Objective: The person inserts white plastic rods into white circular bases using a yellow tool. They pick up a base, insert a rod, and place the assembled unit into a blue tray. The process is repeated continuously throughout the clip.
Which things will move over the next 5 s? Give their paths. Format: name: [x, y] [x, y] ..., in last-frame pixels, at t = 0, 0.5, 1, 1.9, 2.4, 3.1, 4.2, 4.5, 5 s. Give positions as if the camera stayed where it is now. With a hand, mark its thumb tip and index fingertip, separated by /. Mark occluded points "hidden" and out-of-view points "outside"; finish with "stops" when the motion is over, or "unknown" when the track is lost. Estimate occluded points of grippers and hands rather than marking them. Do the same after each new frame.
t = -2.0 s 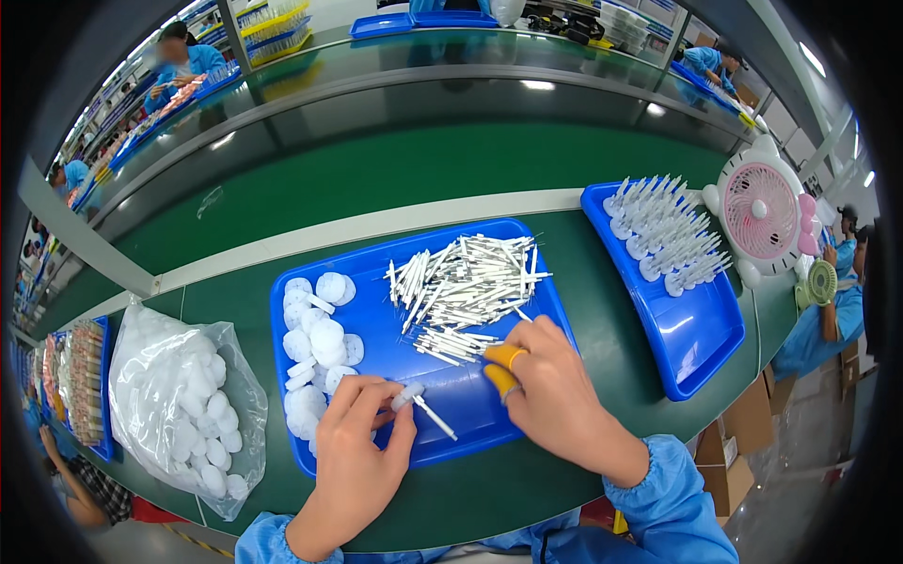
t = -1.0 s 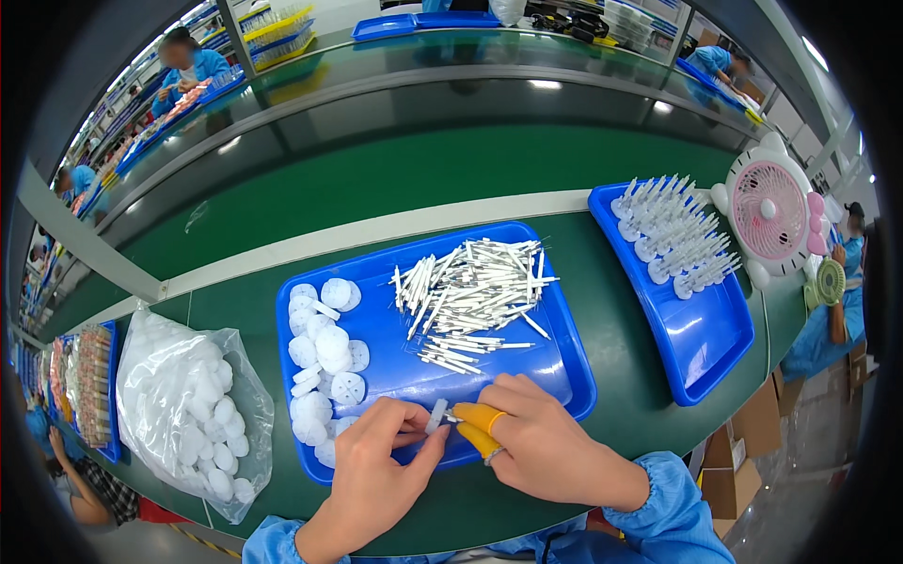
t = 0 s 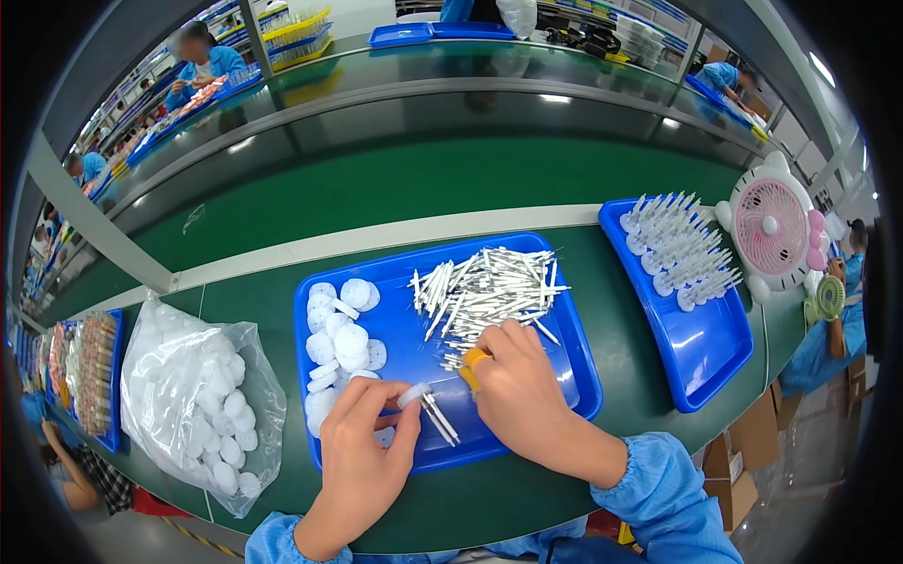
white round plastic base: [413, 395] [437, 412] [435, 408] [422, 401] [425, 404] [436, 406] [436, 408] [442, 414] [444, 412]
thin white rod: [439, 426] [457, 450] [463, 435] [449, 431] [451, 438] hidden hidden hidden hidden
thin white rod: [444, 422] [464, 446] [467, 424] [455, 425] [457, 431] hidden hidden hidden hidden
left hand: [412, 408]/[409, 396] [439, 423]/[440, 406] [440, 421]/[426, 412] [425, 418]/[419, 401] [422, 415]/[416, 401] [436, 423]/[426, 411] [447, 436]/[429, 379] stops
right hand: [478, 380]/[471, 361] [503, 443]/[462, 418] [499, 442]/[467, 408] [488, 428]/[468, 401] [498, 445]/[472, 411] [489, 448]/[472, 423] [496, 449]/[466, 408] [500, 454]/[464, 416] [504, 464]/[473, 434]

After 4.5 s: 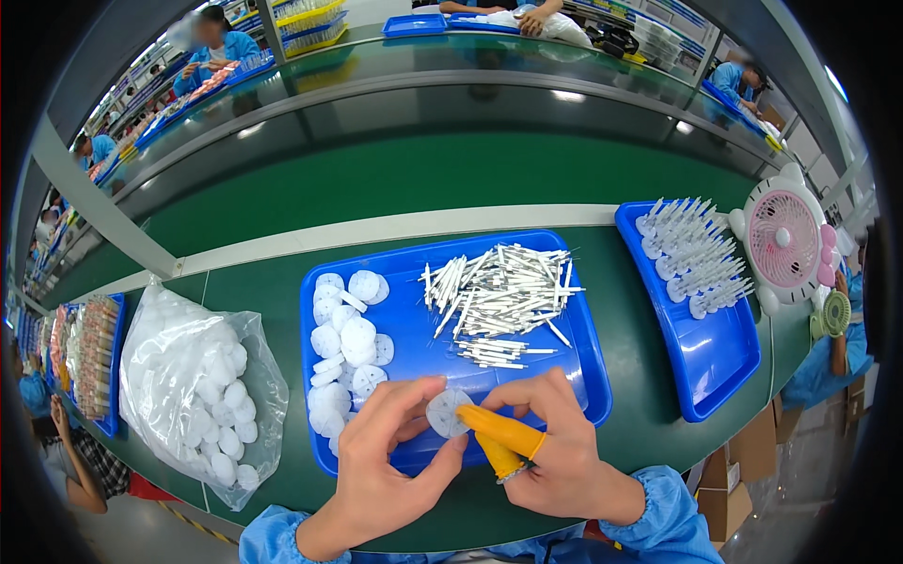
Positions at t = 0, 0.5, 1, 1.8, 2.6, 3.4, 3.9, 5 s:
white round plastic base: [450, 413] [452, 412] [458, 419] [464, 421] [461, 419] [458, 414] [504, 417] [686, 315]
left hand: [458, 441]/[440, 379] [459, 439]/[441, 378] [466, 447]/[447, 384] [462, 450]/[452, 380] [462, 446]/[449, 377] [459, 444]/[445, 372] [380, 385]/[365, 347] [397, 395]/[393, 380]
right hand: [507, 457]/[473, 416] [511, 467]/[481, 435] [518, 455]/[483, 416] [508, 456]/[475, 424] [513, 458]/[475, 425] [510, 470]/[479, 443] [513, 420]/[519, 401] [598, 365]/[598, 348]

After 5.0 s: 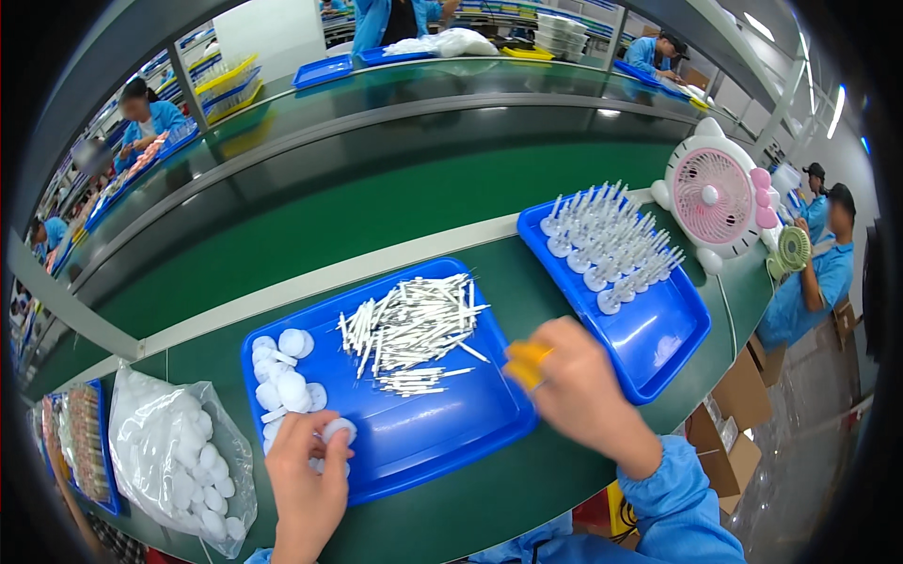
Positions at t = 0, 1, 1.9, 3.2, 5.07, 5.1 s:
white round plastic base: [339, 433] [382, 439] [391, 449] [386, 442] [374, 436] [374, 436]
thin white rod: hidden [443, 403] [443, 403] [397, 445] [404, 447] [405, 447]
left hand: [338, 434]/[332, 421] [381, 451]/[382, 432] [398, 465]/[386, 449] [392, 453]/[380, 445] [379, 449]/[370, 433] [381, 449]/[370, 434]
right hand: [524, 372]/[517, 356] [443, 465]/[400, 445] [430, 472]/[401, 448] [437, 466]/[403, 443] [448, 455]/[407, 432] [448, 454]/[406, 430]

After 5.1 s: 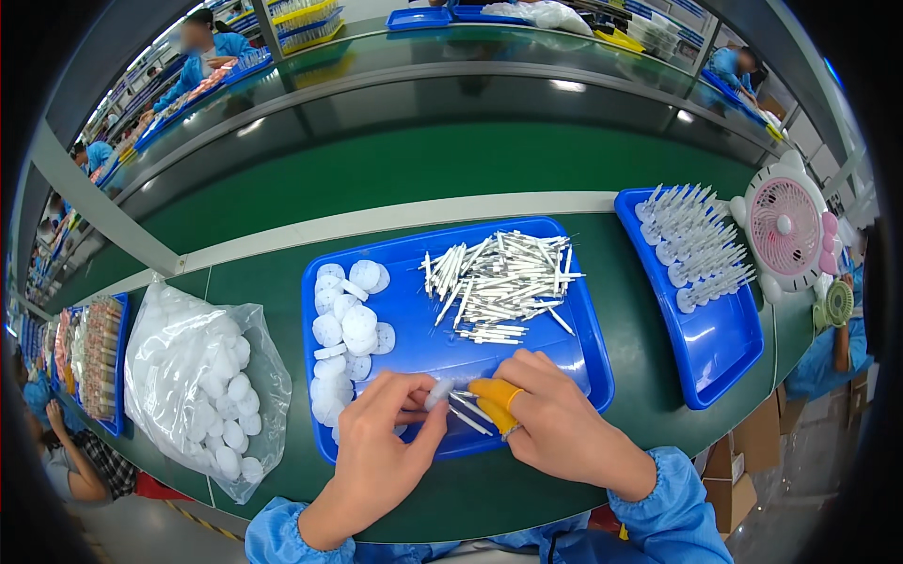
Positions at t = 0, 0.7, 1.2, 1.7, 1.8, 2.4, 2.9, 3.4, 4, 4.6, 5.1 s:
white round plastic base: [439, 392] [441, 402] [424, 385] [436, 393] [435, 392] [439, 402] [443, 393] [442, 396] [445, 399] [446, 399] [459, 408]
thin white rod: [468, 422] [454, 422] [444, 422] [455, 434] [461, 425] hidden hidden hidden hidden hidden hidden
thin white rod: [474, 409] [461, 413] [451, 415] [463, 423] [467, 418] hidden hidden hidden hidden hidden hidden
thin white rod: [467, 395] [453, 406] [457, 409] [469, 417] [470, 411] hidden hidden hidden hidden hidden hidden
thin white rod: hidden hidden [481, 360] [456, 397] [461, 395] [452, 407] hidden hidden hidden hidden hidden
left hand: [442, 407]/[435, 389] [447, 420]/[437, 402] [423, 398]/[420, 388] [431, 405]/[431, 393] [433, 405]/[429, 392] [444, 418]/[436, 402] [450, 416]/[434, 368] [456, 425]/[434, 370] [457, 425]/[434, 370] [449, 425]/[433, 367] [467, 435]/[452, 376]
right hand: [510, 423]/[475, 391] [482, 431]/[455, 404] [513, 378]/[501, 354] [509, 431]/[468, 400] [509, 425]/[471, 394] [487, 434]/[461, 409] [503, 429]/[474, 386] [505, 451]/[468, 411] [511, 442]/[473, 403] [513, 435]/[486, 409] [506, 442]/[474, 418]

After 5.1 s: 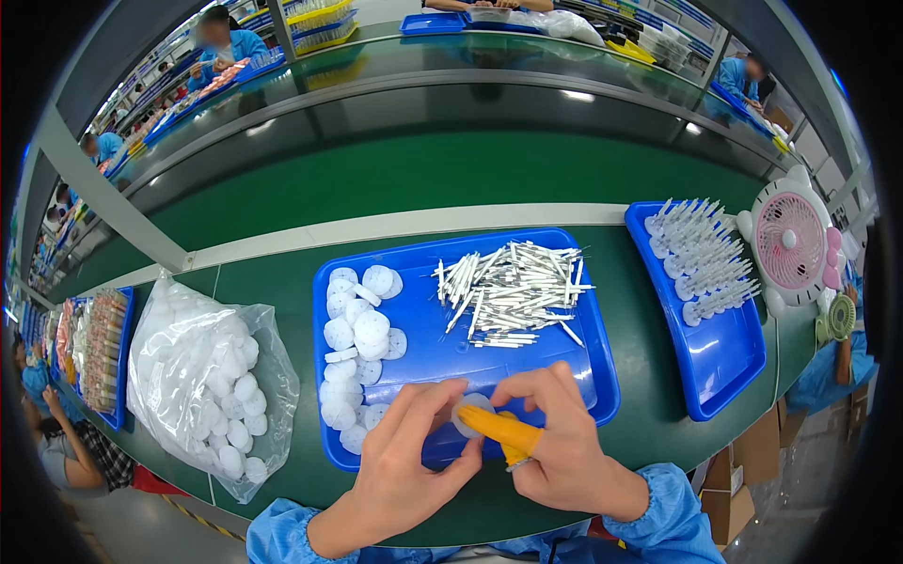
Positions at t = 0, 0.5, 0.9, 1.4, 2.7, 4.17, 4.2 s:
white round plastic base: [473, 415] [467, 412] [467, 409] [491, 432] [744, 315] stops
left hand: [475, 441]/[464, 383] [475, 438]/[456, 379] [472, 438]/[455, 374] [485, 468]/[466, 383] [390, 410]/[375, 392] [445, 408]/[449, 393] [443, 406]/[447, 391]
right hand: [513, 449]/[483, 424] [519, 446]/[486, 415] [522, 451]/[492, 426] [502, 455]/[493, 406] [610, 383]/[609, 361] [505, 455]/[485, 417] [505, 455]/[485, 414]

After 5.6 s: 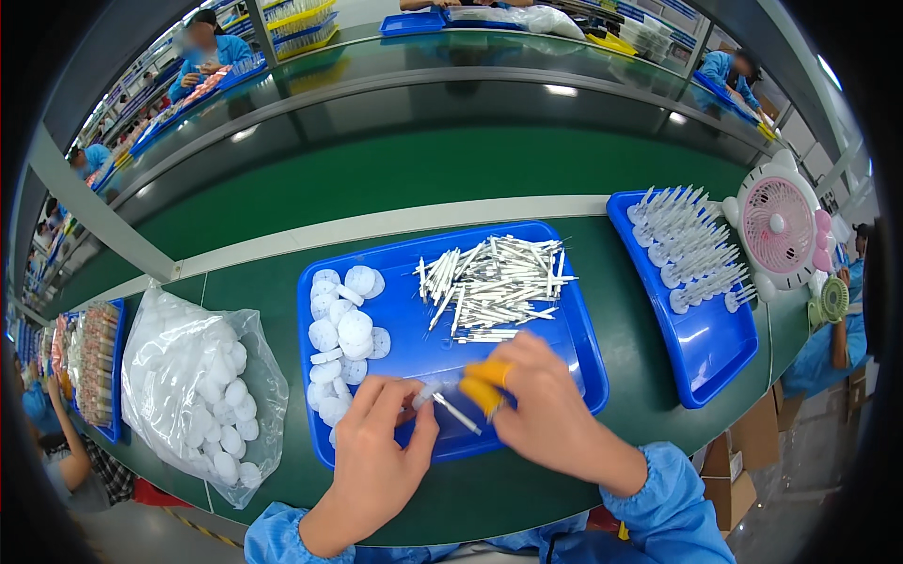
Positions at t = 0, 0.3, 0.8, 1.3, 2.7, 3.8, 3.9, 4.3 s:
white round plastic base: [425, 395] [423, 393] [440, 403] [442, 404] [440, 403] [429, 390] [421, 385] [415, 382]
thin white rod: [459, 415] [453, 419] [466, 437] hidden [462, 437] [456, 415] [444, 416] [448, 414]
thin white rod: hidden [484, 353] [455, 417] [457, 407] [471, 436] [462, 410] [453, 410] [455, 403]
thin white rod: hidden hidden [502, 348] [502, 348] [462, 414] [465, 406] [456, 407] [458, 397]
left hand: [430, 409]/[423, 393] [426, 404]/[421, 393] [440, 414]/[439, 396] [440, 420]/[436, 406] [441, 416]/[440, 398] [430, 406]/[422, 388] [421, 400]/[414, 385] [418, 394]/[409, 381]
right hand: [495, 398]/[475, 374] [512, 372]/[506, 358] [502, 449]/[477, 420] [491, 438]/[466, 406] [509, 436]/[464, 407] [506, 390]/[485, 373] [500, 370]/[486, 361] [498, 384]/[467, 357]

